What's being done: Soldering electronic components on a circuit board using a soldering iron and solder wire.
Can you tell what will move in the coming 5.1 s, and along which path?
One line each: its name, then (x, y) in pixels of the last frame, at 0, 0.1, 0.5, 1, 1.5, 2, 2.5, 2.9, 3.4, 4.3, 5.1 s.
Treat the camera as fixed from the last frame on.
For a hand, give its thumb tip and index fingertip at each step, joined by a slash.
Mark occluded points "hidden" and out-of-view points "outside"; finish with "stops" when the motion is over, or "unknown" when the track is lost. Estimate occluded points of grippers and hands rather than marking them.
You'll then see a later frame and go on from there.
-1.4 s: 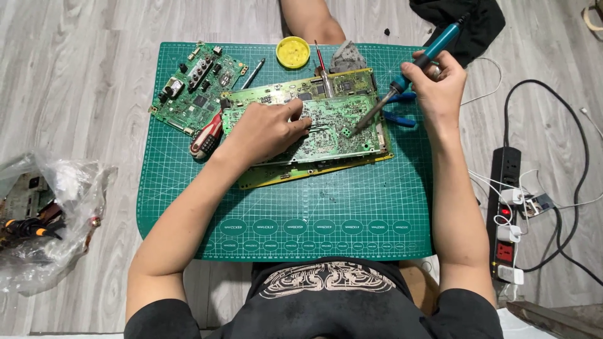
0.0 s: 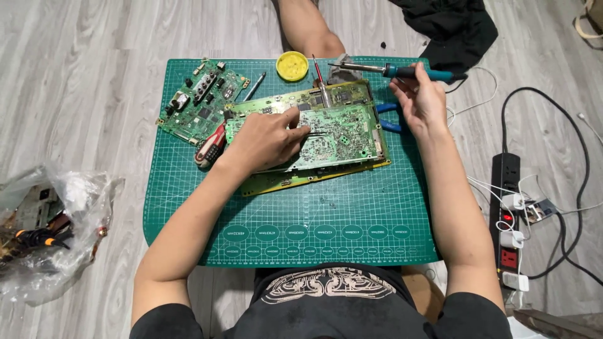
teal-handled soldering iron: (394, 72) (391, 69) (384, 72) (380, 74) stops
right hand: (424, 62)/(413, 67) (422, 64)/(411, 68) (413, 72)/(403, 73) (412, 75)/(398, 82) (405, 76)/(384, 88) (394, 92)/(403, 65) (418, 58)/(410, 58) (420, 58)/(407, 78) (414, 74)/(447, 32) (419, 63)/(441, 39) (402, 80)/(415, 36)

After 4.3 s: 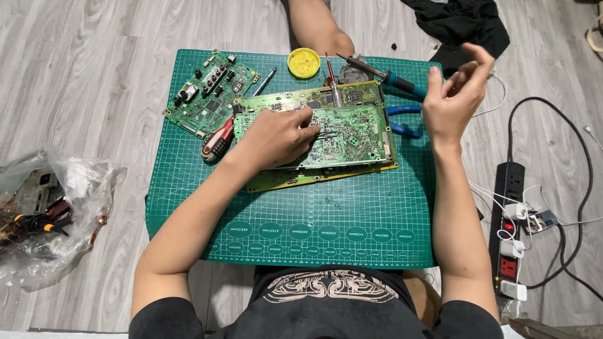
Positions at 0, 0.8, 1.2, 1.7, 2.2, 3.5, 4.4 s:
teal-handled soldering iron: (393, 80) (393, 80) (393, 80) (393, 80) (394, 81) (396, 82) (415, 96)
metal tweezers: (319, 133) (321, 133) (320, 133) (322, 133) (323, 131) (318, 127) (303, 111)
left hand: (310, 136)/(310, 129) (310, 135)/(311, 128) (310, 136)/(310, 130) (312, 137)/(314, 128) (314, 131)/(315, 132) (309, 128)/(310, 122) (286, 115)/(290, 105)
right hand: (438, 69)/(462, 46) (419, 85)/(438, 42) (452, 91)/(457, 47) (414, 84)/(430, 41) (399, 102)/(400, 77) (403, 96)/(402, 77) (422, 88)/(411, 87)

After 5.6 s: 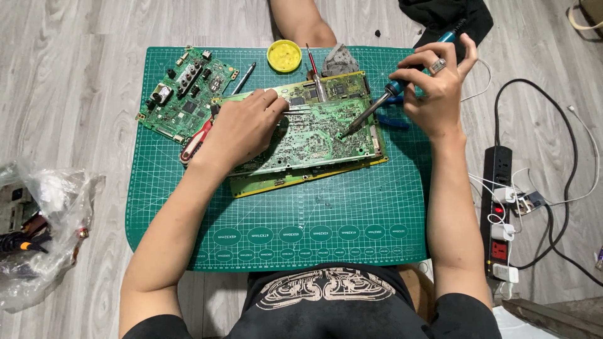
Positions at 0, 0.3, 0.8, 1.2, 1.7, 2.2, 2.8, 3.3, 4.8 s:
teal-handled soldering iron: (397, 87) (398, 85) (399, 89) (401, 86) (402, 84) (400, 84) (402, 84) (408, 85) (407, 74)
right hand: (409, 79)/(391, 77) (413, 80)/(392, 76) (411, 82)/(392, 79) (414, 80)/(395, 77) (416, 79)/(398, 77) (415, 81)/(396, 78) (417, 80)/(398, 78) (424, 79)/(401, 78) (417, 74)/(402, 65)

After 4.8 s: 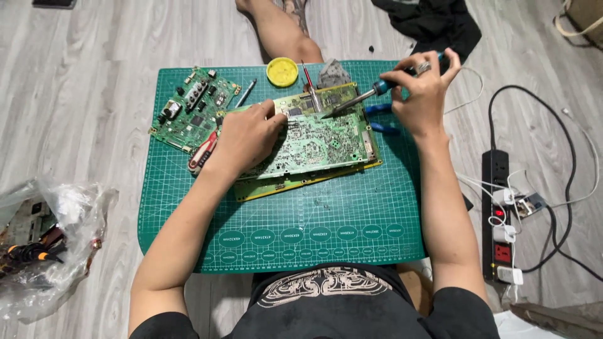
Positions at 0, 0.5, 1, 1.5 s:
left hand: (277, 122)/(275, 121) (277, 122)/(283, 116) (283, 123)/(289, 116) (275, 122)/(271, 115)
right hand: (395, 85)/(381, 78) (389, 88)/(375, 81) (387, 87)/(374, 81) (391, 97)/(384, 80)

